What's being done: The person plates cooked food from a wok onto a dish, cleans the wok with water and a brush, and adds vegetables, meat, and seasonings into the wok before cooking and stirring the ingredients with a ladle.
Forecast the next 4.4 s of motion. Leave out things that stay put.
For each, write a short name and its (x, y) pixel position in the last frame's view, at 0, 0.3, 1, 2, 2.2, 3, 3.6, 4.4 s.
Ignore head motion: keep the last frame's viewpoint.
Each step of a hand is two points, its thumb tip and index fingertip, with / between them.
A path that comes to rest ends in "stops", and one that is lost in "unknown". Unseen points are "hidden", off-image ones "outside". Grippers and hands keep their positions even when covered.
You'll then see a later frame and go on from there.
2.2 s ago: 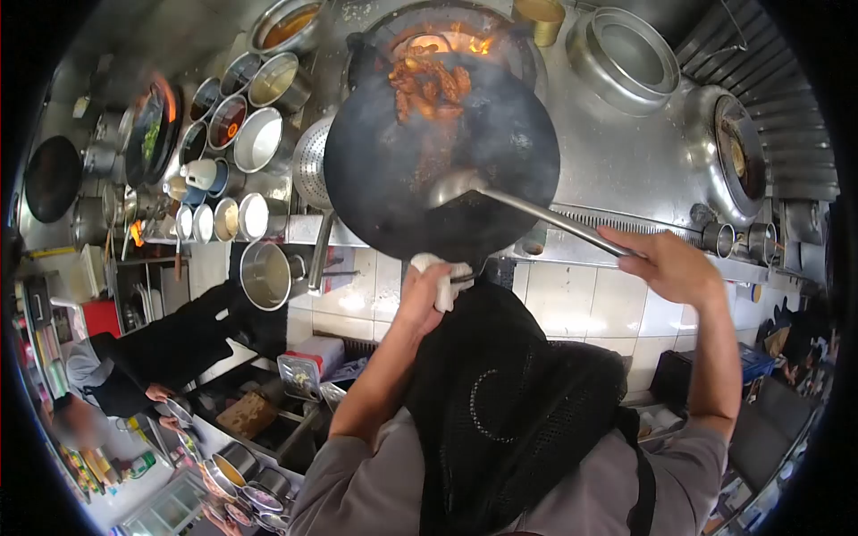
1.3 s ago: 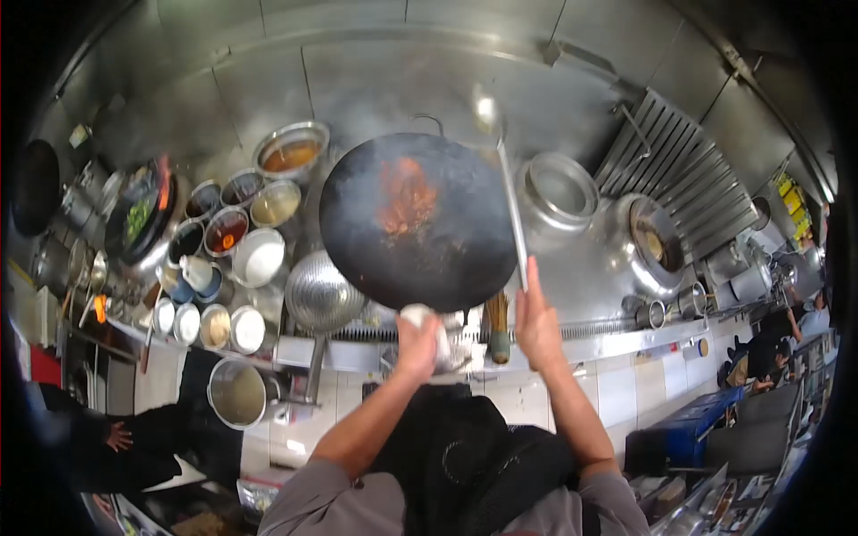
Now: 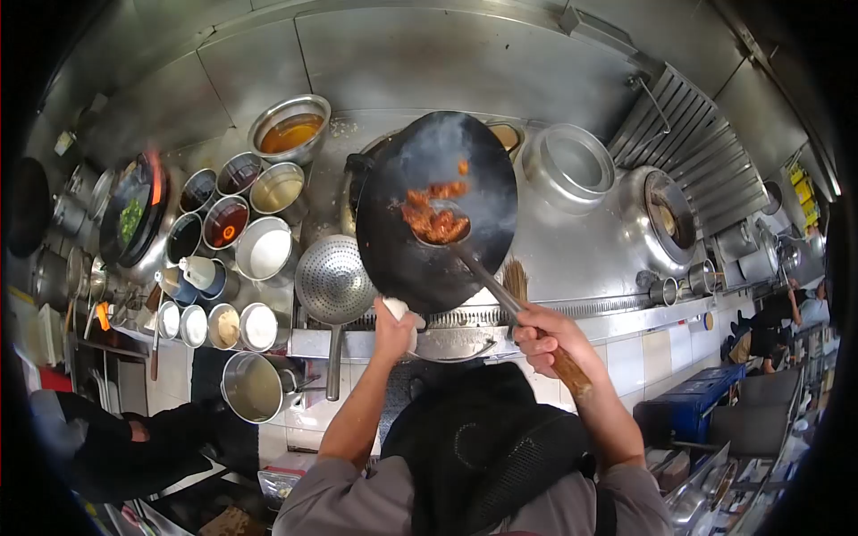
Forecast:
black wok: (436, 212) (443, 241) (433, 212) (435, 199) stops
long steel ladle with wooden grip: (493, 285) (497, 293) (503, 291) (479, 334) (451, 417) outside outside outside
white cloth: (401, 316) (420, 320) (400, 318) (398, 377) (388, 461) outside outside outside
batch of glazed chicken wings: (434, 217) (442, 233) (445, 235) (383, 344) (368, 458) outside outside outside
left hand: (408, 312)/(387, 291) (427, 303)/(429, 306) (408, 319)/(383, 297) (388, 379)/(381, 375) (377, 477)/(370, 475) outside outside outside
right hand: (526, 311)/(510, 299) (526, 325)/(509, 309) (538, 327)/(521, 312) (551, 326)/(515, 316) (524, 384)/(482, 382) outside outside outside

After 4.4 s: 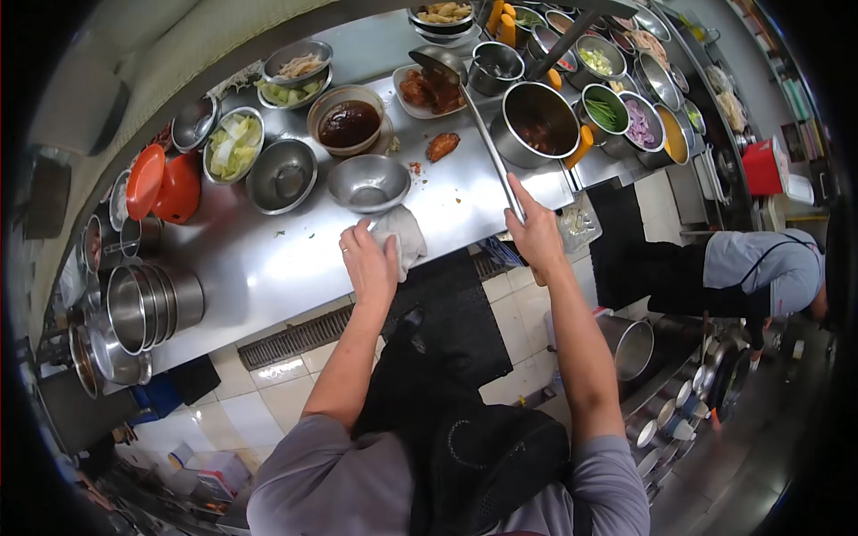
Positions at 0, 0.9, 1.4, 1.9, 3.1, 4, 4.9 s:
long steel ladle with wooden grip: (491, 147) (518, 129) (538, 132) (490, 138) outside outside outside
white cloth: (401, 237) (394, 242) (394, 242) (394, 242) (572, 456) (570, 472) (570, 472)
single glazed chicken wing: (441, 146) (444, 107) hidden hidden hidden hidden hidden
left hand: (393, 237)/(364, 217) (456, 117)/(445, 106) (445, 113)/(444, 127) (436, 84)/(476, 88) (578, 460)/(585, 444) (587, 505)/(595, 502) (549, 535)/outside
right hand: (511, 206)/(514, 168) (564, 201)/(567, 163) (582, 197)/(587, 152) (529, 234)/(532, 189) outside outside outside

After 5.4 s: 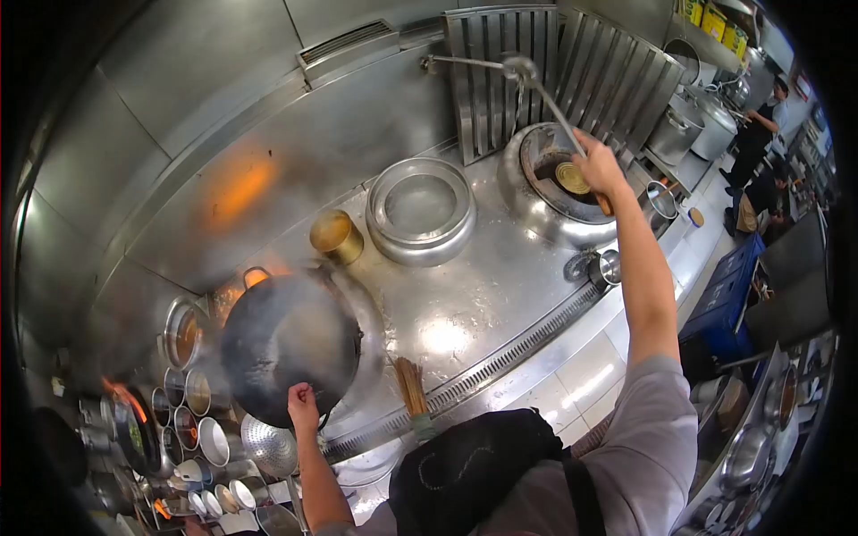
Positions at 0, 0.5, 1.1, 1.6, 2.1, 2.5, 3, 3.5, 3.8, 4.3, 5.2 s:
long steel ladle with wooden grip: (562, 123) (551, 141) (438, 363) (431, 386) (431, 386) (431, 386) (431, 386) (427, 390) (460, 370) (526, 184) (436, 276)
steel swivel faucet spout: (472, 62) (466, 74) (466, 74) (466, 74) (466, 74) (466, 74) (466, 74) (466, 74) (466, 74) (458, 78) (457, 77)
left hand: (308, 386)/(306, 384) (305, 408)/(301, 401) (403, 409)/(405, 392) (457, 423)/(457, 405) (452, 403)/(446, 385) (451, 404)/(445, 385) (410, 416)/(398, 399) (292, 444)/(282, 432) (281, 440)/(273, 430) (304, 433)/(296, 425) (311, 324)/(305, 317)
right hand: (575, 154)/(576, 127) (563, 192)/(568, 162) (465, 417)/(458, 391) (563, 361)/(557, 362) (555, 338)/(543, 337) (555, 338)/(544, 338) (580, 364)/(590, 369) (437, 435)/(442, 406) (459, 405)/(473, 379) (515, 225)/(527, 200) (447, 283)/(437, 291)

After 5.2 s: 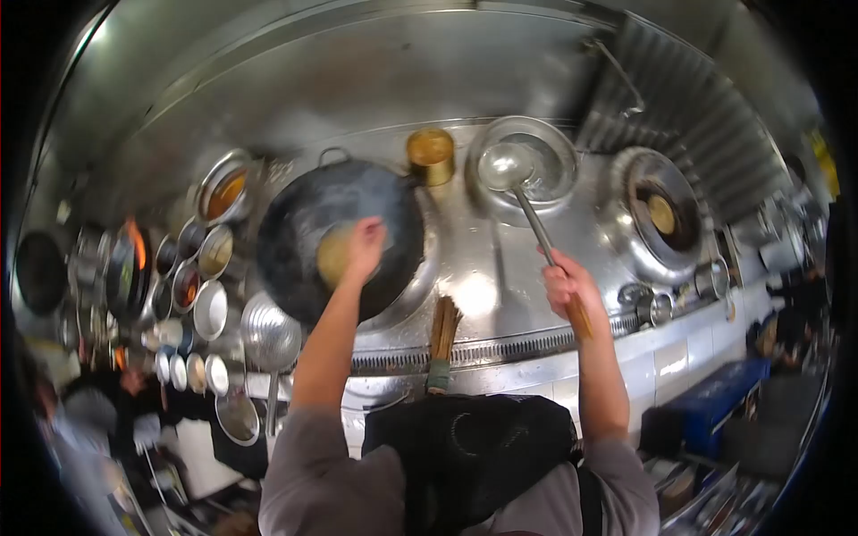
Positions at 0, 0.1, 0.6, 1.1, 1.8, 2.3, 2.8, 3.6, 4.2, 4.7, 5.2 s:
long steel ladle with wooden grip: (540, 236) (519, 239) (550, 204) (540, 233) (554, 205) (445, 253) (272, 338) (308, 334) (314, 332) (319, 330) (336, 315)
bamboo wok brush: (442, 343) (442, 343) (442, 343) (442, 343) (442, 343) (442, 343) (440, 341) (346, 262) (325, 265) (344, 210) (402, 193)
left hand: (382, 225)/(377, 216) (399, 217)/(392, 208) (372, 224)/(365, 214) (538, 185)/(517, 174) (345, 324)/(338, 324) (400, 350)/(380, 315) (267, 372)/(250, 357) (293, 382)/(295, 384) (311, 385)/(326, 388) (329, 383)/(319, 378) (347, 407)/(335, 390)
right hand: (556, 247)/(543, 250) (539, 261)/(526, 260) (552, 213)/(560, 206) (534, 267)/(531, 262) (558, 205)/(553, 214) (462, 276)/(450, 271) (437, 362)/(440, 332) (358, 287)/(358, 272) (343, 280)/(325, 253) (356, 232)/(339, 209) (435, 189)/(400, 164)

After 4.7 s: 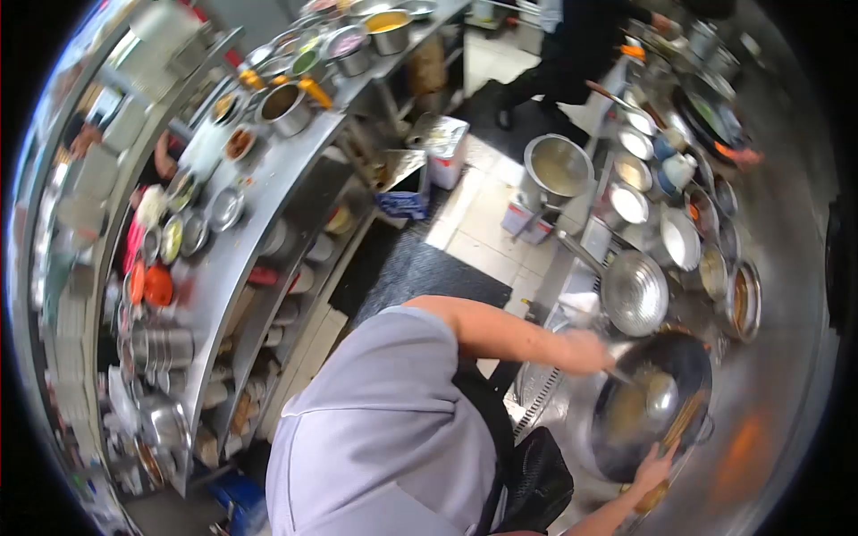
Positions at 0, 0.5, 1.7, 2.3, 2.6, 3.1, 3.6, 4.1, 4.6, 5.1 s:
long steel ladle with wooden grip: (626, 379) (618, 397) hidden hidden hidden hidden hidden hidden hidden hidden
bamboo wok brush: (674, 440) (652, 492) (568, 272) (434, 297) (425, 292) (442, 300) (429, 302) (417, 303) (400, 315) (408, 313)
left hand: (589, 367)/(595, 357) (561, 373)/(577, 365) (316, 210)/(315, 205) (174, 218)/(171, 207) (185, 219)/(186, 208) (187, 216)/(194, 201) (316, 280)/(322, 275) (154, 219)/(150, 221) (150, 212)/(156, 214) (162, 216)/(160, 219)
right hand: (657, 442)/(678, 436) (638, 518)/(667, 505) (552, 305)/(571, 289) (427, 309)/(447, 302) (415, 302)/(435, 296) (433, 316)/(453, 311) (460, 376)/(477, 379) (408, 312)/(425, 310) (391, 320)/(408, 318) (396, 320)/(414, 318)

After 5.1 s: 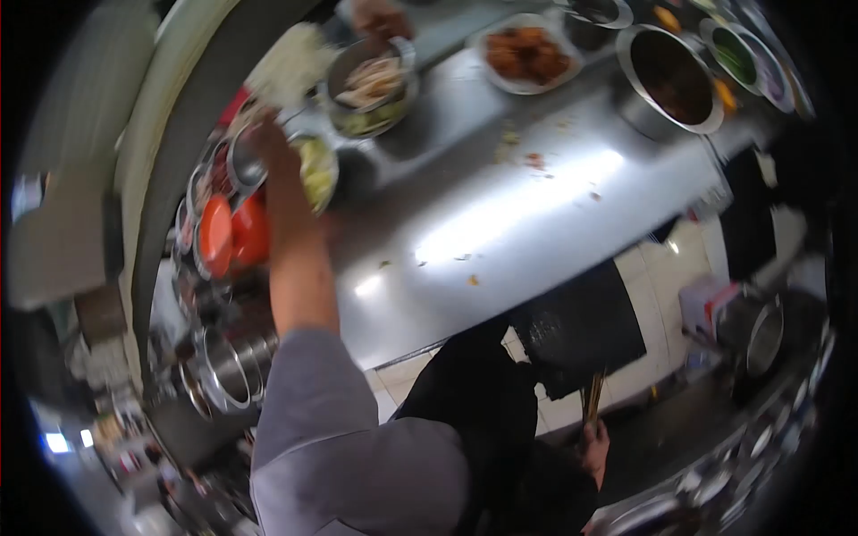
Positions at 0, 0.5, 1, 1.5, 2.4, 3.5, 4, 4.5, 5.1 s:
white cloth: hidden (691, 484) (691, 484) (691, 484) (691, 484) (691, 484) (692, 489) (678, 519) (672, 521)
bamboo wok brush: (593, 406) (621, 527) outside (700, 478) (708, 460) outside outside outside outside
left hand: (278, 109)/(272, 109) (664, 467)/(672, 464) (673, 414)/(690, 393) (455, 190)/(404, 147) (421, 153)/(375, 115) (692, 489)/(711, 480) (687, 495)/(700, 481) (680, 524)/(681, 517) (684, 526)/(682, 519)
right hand: (586, 422)/(595, 414) outside outside (684, 491)/(674, 489) (694, 474)/(679, 474) outside outside outside outside

